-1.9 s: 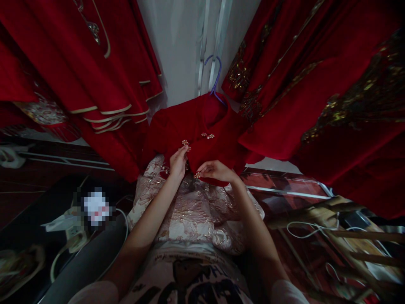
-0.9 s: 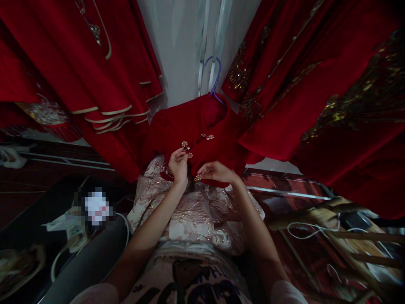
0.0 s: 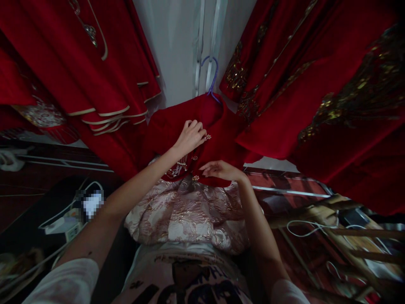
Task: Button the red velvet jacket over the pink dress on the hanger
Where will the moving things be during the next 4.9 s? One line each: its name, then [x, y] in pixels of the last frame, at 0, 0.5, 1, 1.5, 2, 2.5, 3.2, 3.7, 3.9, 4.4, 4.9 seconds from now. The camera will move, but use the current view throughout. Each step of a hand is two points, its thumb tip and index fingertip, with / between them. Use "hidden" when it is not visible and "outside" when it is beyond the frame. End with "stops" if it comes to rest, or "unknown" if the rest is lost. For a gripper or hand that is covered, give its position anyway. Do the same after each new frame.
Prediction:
red velvet jacket: [196, 137] [197, 137] [196, 139] [195, 138] [195, 129] [198, 118] [153, 160] stops
pink brocade dress: [191, 211] [191, 211] [191, 211] [191, 211] [191, 211] [191, 211] [192, 185] [192, 188] [194, 188] [193, 201] [198, 199]
left hand: [208, 140]/[209, 137] [211, 140]/[212, 138] [208, 138]/[206, 132] [210, 137]/[209, 135] [186, 122]/[177, 98] [152, 118]/[155, 113] [150, 129]/[150, 117] [167, 114]/[168, 112] [154, 119]/[154, 124] [201, 148]/[202, 148] [206, 156]/[207, 156]
right hand: [206, 175]/[200, 171] [207, 173]/[199, 170] [206, 173]/[199, 170] [205, 170]/[200, 167] [205, 117]/[223, 121] [232, 116]/[239, 121] [248, 120]/[245, 130] [248, 123]/[247, 123] [257, 132]/[257, 132] [220, 154]/[218, 155] [249, 140]/[247, 139]

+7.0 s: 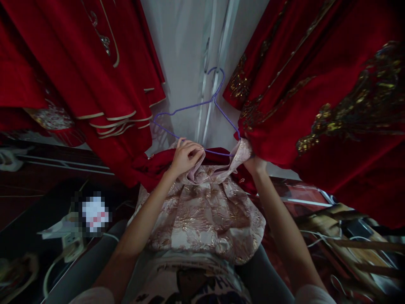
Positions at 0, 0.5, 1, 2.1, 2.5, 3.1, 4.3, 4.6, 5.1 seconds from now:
red velvet jacket: [158, 165] [158, 165] [158, 165] [158, 165] [158, 165] [158, 165] [158, 154] [171, 124] [197, 134]
pink brocade dress: [202, 208] [202, 206] [200, 205] [200, 194] [199, 194] [199, 195] [202, 194] [201, 192] [201, 200]
left hand: [204, 151]/[203, 154] [208, 153]/[207, 156] [210, 153]/[209, 155] [158, 129]/[156, 129] [161, 123]/[160, 124] [160, 124]/[162, 123] [164, 129]/[160, 130] [169, 95]/[162, 92] [189, 123]/[185, 121]
right hand: [264, 138]/[256, 131] [266, 140]/[251, 131] [249, 138]/[247, 140] [250, 128]/[250, 135] [249, 129]/[250, 134] [250, 128]/[251, 134] [248, 127]/[249, 134] [249, 127]/[251, 135] [241, 130]/[244, 138]

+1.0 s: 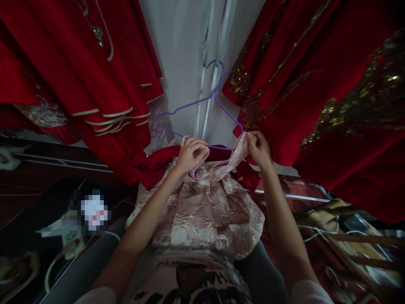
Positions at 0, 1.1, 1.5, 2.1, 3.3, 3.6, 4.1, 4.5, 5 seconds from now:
red velvet jacket: [158, 163] [158, 163] [158, 163] [158, 163] [155, 151] [168, 119] [194, 129] [187, 130] [197, 126]
pink brocade dress: [199, 203] [199, 192] [198, 191] [198, 193] [201, 192] [199, 190] [200, 198] [197, 209] [197, 209]
left hand: [209, 150]/[208, 151] [156, 125]/[154, 126] [159, 119]/[157, 120] [157, 120]/[160, 119] [162, 126]/[158, 126] [166, 89]/[159, 87] [188, 119]/[184, 117] [185, 122]/[181, 116] [184, 122]/[182, 119]
right hand: [249, 134]/[247, 137] [250, 124]/[250, 131] [249, 125]/[250, 130] [250, 124]/[251, 130] [248, 123]/[249, 130] [249, 123]/[251, 131] [241, 126]/[244, 134] [225, 133]/[225, 137] [248, 126]/[245, 116]

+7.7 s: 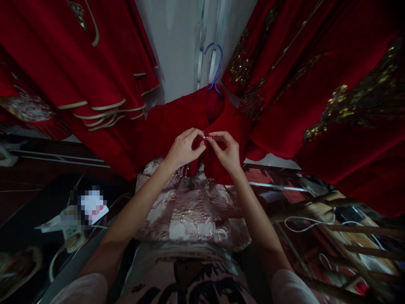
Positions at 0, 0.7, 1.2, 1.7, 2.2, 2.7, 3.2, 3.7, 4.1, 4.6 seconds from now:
left hand: [202, 142]/[205, 139] [206, 141]/[207, 140] [207, 141]/[211, 139] [199, 151]/[204, 155] [202, 153]/[198, 149] [186, 155]/[186, 147] [188, 151]/[186, 144] [187, 148]/[187, 144] [187, 147]/[185, 142] [193, 174]/[192, 163]
right hand: [211, 139]/[210, 135] [211, 139]/[212, 132] [211, 143]/[211, 129] [229, 152]/[228, 142] [209, 159]/[210, 152] [196, 157]/[198, 151] [193, 146]/[192, 145] [193, 147]/[192, 146] [194, 145]/[192, 144] [203, 168]/[201, 163]

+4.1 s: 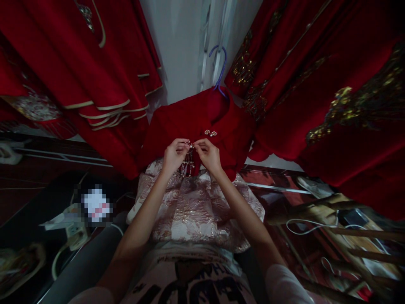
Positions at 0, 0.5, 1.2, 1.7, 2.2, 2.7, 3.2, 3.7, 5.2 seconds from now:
left hand: [190, 148]/[188, 142] [195, 174]/[194, 164] [191, 167]/[192, 167] [189, 167]/[190, 166] [190, 168]/[190, 165] [191, 168]/[191, 165] [183, 167]/[187, 162] [191, 168]/[193, 166] [206, 139]/[207, 136]
right hand: [196, 146]/[195, 145] [205, 169]/[204, 163] [205, 176]/[206, 170] [200, 173]/[200, 170] [194, 166]/[194, 164] [194, 165]/[194, 163] [197, 162]/[196, 158] [197, 168]/[196, 163] [210, 179]/[208, 177]

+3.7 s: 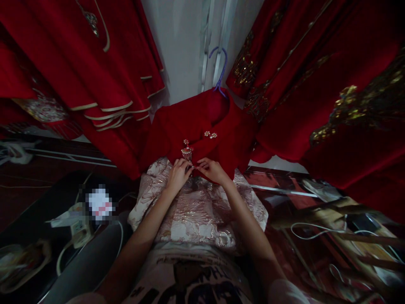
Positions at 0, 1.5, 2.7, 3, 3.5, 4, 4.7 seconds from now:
red velvet jacket: [201, 135] [202, 135] [203, 137] [203, 137] [206, 114] [209, 119] [164, 150]
pink brocade dress: [197, 207] [197, 207] [197, 207] [197, 207] [197, 207] [197, 207] [200, 191]
left hand: [192, 168]/[193, 167] [206, 140]/[208, 136] [215, 135]/[213, 134] [200, 134]/[198, 135] [180, 117]/[176, 113] [171, 110]/[167, 107] [165, 108]/[167, 109]
right hand: [198, 168]/[197, 164] [210, 179]/[208, 178] [216, 154]/[216, 152] [206, 119]/[210, 116] [243, 114]/[246, 119] [247, 114]/[250, 130] [257, 122]/[255, 123]

